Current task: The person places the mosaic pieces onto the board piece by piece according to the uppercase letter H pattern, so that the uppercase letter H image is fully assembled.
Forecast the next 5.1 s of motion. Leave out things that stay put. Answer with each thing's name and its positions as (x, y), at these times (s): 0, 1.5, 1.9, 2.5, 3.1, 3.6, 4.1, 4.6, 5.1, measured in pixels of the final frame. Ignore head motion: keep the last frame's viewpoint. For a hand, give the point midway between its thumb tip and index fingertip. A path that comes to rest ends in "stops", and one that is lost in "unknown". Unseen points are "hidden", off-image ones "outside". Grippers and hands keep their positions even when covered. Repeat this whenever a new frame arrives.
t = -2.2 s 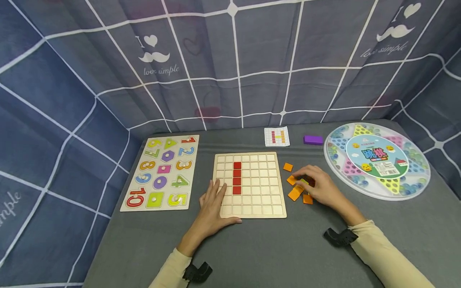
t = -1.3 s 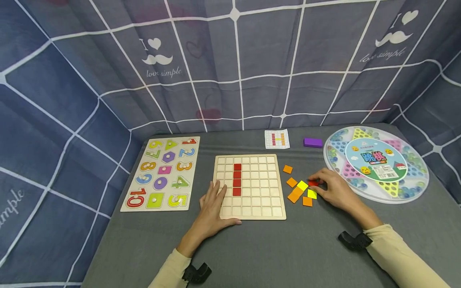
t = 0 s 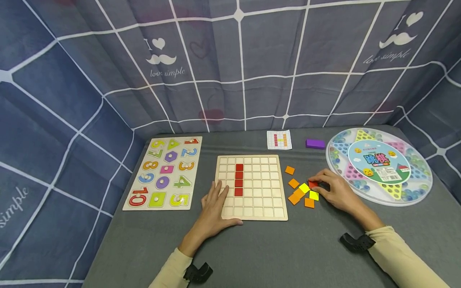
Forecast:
red square tile: (313, 184) (298, 185) (269, 192) (240, 199) stops
right hand: (312, 185) (295, 186) (266, 192) (236, 202) (234, 204) (234, 204) (235, 205) (235, 204) (249, 206)

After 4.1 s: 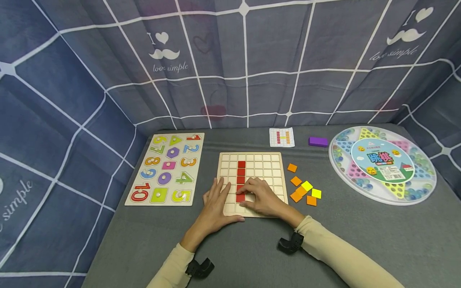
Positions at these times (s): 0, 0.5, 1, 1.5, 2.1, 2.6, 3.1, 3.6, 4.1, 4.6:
right hand: (236, 202) (237, 201) (251, 203) (297, 189) (305, 187) (303, 186) (304, 182) (303, 181) (303, 182) (300, 178)

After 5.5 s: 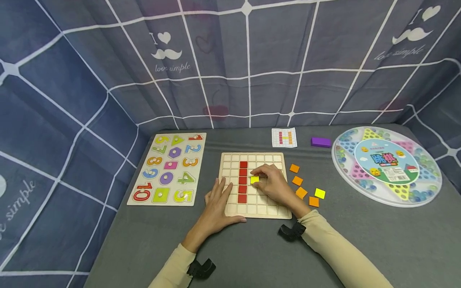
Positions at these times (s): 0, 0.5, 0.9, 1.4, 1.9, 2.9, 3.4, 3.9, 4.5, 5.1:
right hand: (251, 180) (248, 181) (248, 182) (247, 183) (245, 184) (248, 183) (291, 186) (316, 192) stops

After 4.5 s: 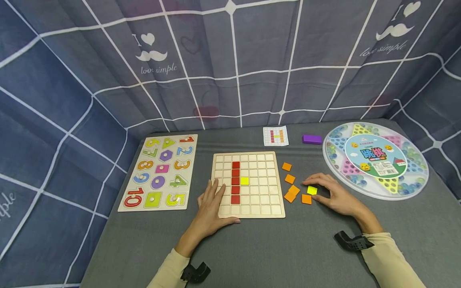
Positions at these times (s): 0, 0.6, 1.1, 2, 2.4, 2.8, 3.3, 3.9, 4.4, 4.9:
yellow square tile: (312, 190) (312, 190) (312, 189) (312, 189) (309, 186) (273, 182) (255, 181) stops
right hand: (307, 192) (308, 191) (307, 191) (307, 191) (308, 187) (272, 184) (253, 183) stops

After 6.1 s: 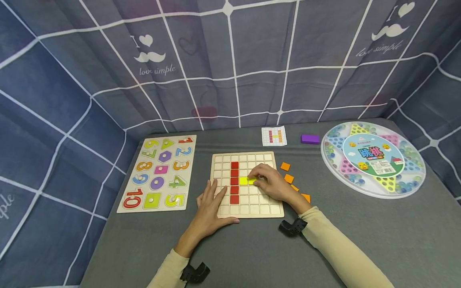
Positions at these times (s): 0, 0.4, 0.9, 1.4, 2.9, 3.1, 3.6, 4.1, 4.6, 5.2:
orange square tile: (285, 166) (285, 166) (285, 166) (285, 165) (285, 165) (286, 165) (284, 165) (266, 164) (260, 165) (260, 165)
right hand: (250, 181) (269, 168) (281, 166) (282, 165) (282, 166) (282, 166) (281, 166) (263, 164) (257, 165) (257, 165)

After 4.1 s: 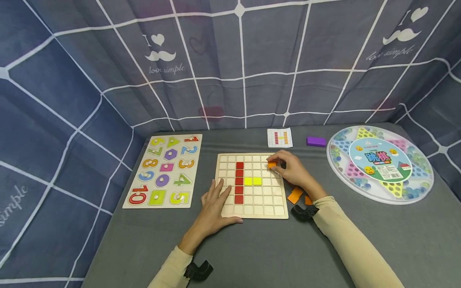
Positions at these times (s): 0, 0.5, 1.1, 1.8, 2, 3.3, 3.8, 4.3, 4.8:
right hand: (269, 165) (263, 165) (263, 165) (262, 166) (262, 167) (289, 180) (292, 175) stops

